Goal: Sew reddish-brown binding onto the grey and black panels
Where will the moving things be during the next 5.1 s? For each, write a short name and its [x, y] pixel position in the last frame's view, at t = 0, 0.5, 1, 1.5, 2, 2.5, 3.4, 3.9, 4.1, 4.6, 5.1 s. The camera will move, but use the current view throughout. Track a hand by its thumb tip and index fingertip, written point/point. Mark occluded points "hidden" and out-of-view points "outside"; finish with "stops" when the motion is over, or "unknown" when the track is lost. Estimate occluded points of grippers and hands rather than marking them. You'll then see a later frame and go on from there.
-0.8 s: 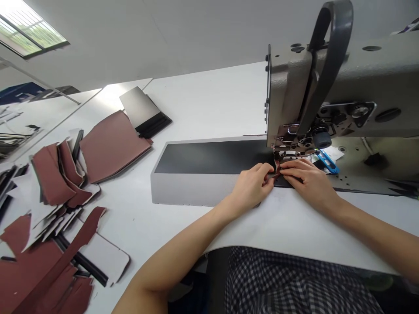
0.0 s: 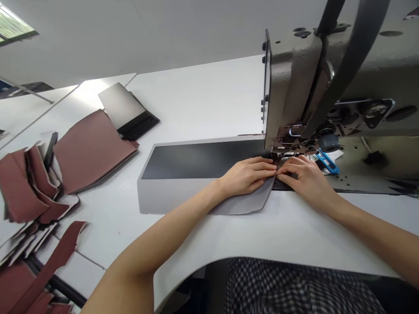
grey and black panel with reddish-brown edge: [208, 175] [206, 176] [210, 175] [211, 175] [209, 175] [212, 174] [210, 165] [211, 166] [211, 164] [211, 164] [211, 168]
left hand: [266, 179]/[279, 176] [267, 180]/[276, 177] [269, 181]/[274, 179] [267, 180]/[276, 178] [267, 179]/[276, 177] [268, 182]/[275, 179] [264, 169]/[272, 166] [265, 168]/[271, 167] [264, 166]/[271, 164] stops
right hand: [277, 173]/[276, 178] [278, 174]/[279, 175] [288, 177]/[277, 178] [282, 175]/[276, 180] [279, 173]/[279, 175] [292, 177]/[275, 177] [285, 166]/[274, 163] [288, 168]/[276, 164] [286, 167]/[276, 163] [289, 171]/[275, 162] [288, 170]/[279, 168]

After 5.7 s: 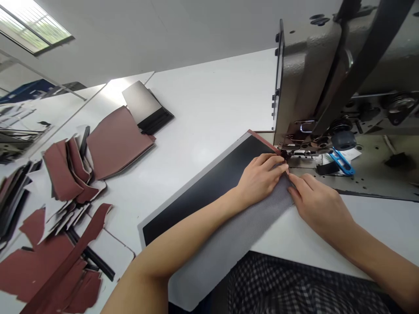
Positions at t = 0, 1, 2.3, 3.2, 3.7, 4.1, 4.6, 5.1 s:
grey and black panel with reddish-brown edge: [216, 214] [220, 182] [223, 166] [243, 224] [246, 212] stops
small black fabric tab: hidden hidden hidden hidden hidden [311, 217] [293, 182] [289, 185]
left hand: [279, 173]/[288, 167] [277, 169]/[288, 168] [268, 157]/[280, 158] [278, 173]/[280, 162] [276, 171]/[281, 160] [309, 221]/[318, 216] [288, 184]/[287, 184] [279, 202]/[285, 188]
right hand: [294, 186]/[289, 177] [302, 181]/[288, 175] [302, 172]/[286, 165] [294, 175]/[281, 171] [414, 165]/[394, 175] [305, 220]/[309, 215] [298, 182]/[298, 189] [297, 183]/[306, 195]

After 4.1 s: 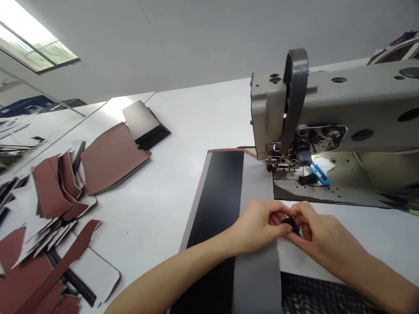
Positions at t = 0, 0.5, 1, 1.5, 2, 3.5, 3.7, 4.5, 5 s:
grey and black panel with reddish-brown edge: [236, 229] [236, 229] [234, 226] [234, 225] [235, 212] [234, 201] [237, 199] stops
small black fabric tab: [291, 225] [276, 192] [274, 196] [274, 195] [270, 182] [268, 169] hidden hidden hidden
white printed label: hidden hidden hidden hidden hidden hidden hidden [332, 175] [264, 179]
left hand: [290, 229]/[297, 224] [272, 194]/[271, 195] [265, 213]/[270, 199] [266, 213]/[271, 201] [265, 198]/[271, 188] [263, 181]/[268, 175] [264, 176]/[267, 171] [273, 188]/[272, 178] [262, 179]/[266, 173]
right hand: [286, 228]/[290, 223] [280, 193]/[282, 199] [282, 194]/[290, 204] [279, 197]/[275, 192] [282, 188]/[269, 185] [279, 185]/[270, 175] [292, 181]/[283, 177] [337, 174]/[342, 179] [289, 193]/[282, 189]

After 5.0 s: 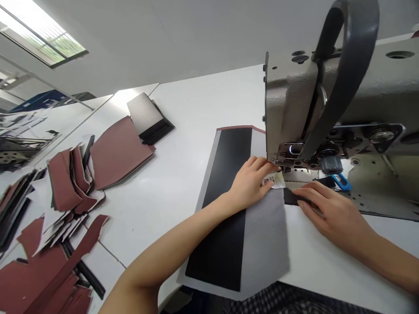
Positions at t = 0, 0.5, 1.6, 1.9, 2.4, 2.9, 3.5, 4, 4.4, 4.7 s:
grey and black panel with reddish-brown edge: [244, 201] [244, 199] [246, 179] [246, 179] [247, 179] [248, 178] [247, 178] [246, 177] [248, 162] [248, 152]
small black fabric tab: [325, 182] [325, 182] [325, 182] [320, 187] [296, 207] [286, 183] [284, 183] [282, 184] [280, 172] hidden
white printed label: [274, 181] [276, 181] [269, 164] [267, 160] stops
left hand: [271, 180]/[276, 173] [265, 186]/[276, 185] [264, 166]/[271, 166] [281, 193]/[285, 188] [289, 207]/[290, 200] [277, 204]/[282, 191] [277, 204]/[283, 189] [276, 204]/[280, 191] [273, 185]/[277, 177] [271, 170]/[275, 166]
right hand: [303, 199]/[294, 194] [298, 188]/[282, 183] [334, 189]/[331, 181] [329, 187]/[335, 196] [296, 210]/[288, 202] [292, 177]/[295, 185] [289, 178]/[292, 183] [298, 196]/[283, 191] [295, 181]/[282, 177] [325, 186]/[313, 188]

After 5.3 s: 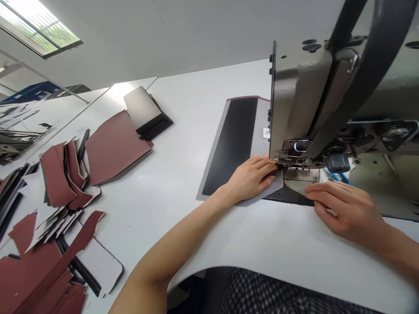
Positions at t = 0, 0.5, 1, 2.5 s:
left hand: [275, 177]/[279, 170] [270, 191]/[264, 193] [270, 187]/[268, 189] [273, 171]/[279, 172]
right hand: [319, 199]/[310, 200] [284, 188]/[279, 186] [280, 184]/[284, 186] [293, 178]/[282, 174]

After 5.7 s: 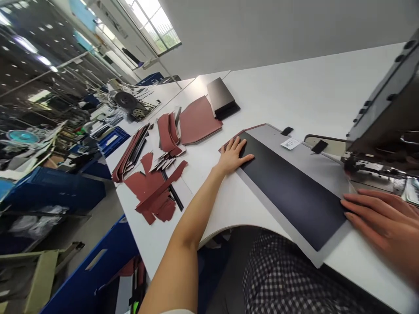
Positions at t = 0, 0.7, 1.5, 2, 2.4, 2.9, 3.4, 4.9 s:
grey and black panel with reddish-brown edge: [295, 174] [296, 173] [295, 171] [291, 171] [289, 170] [288, 169] [292, 164] [292, 151]
left hand: [252, 156]/[245, 141] [327, 223]/[333, 205] [325, 222]/[336, 217] [319, 224]/[334, 222] [328, 237]/[336, 221] [327, 235]/[334, 222] [324, 226]/[333, 215] [324, 200]/[332, 195]
right hand: [353, 217]/[342, 208] [392, 207]/[369, 195] [346, 207]/[349, 213] [355, 203]/[358, 204] [352, 203]/[352, 207] [366, 217]/[345, 206] [360, 206]/[341, 200] [368, 191]/[345, 181]

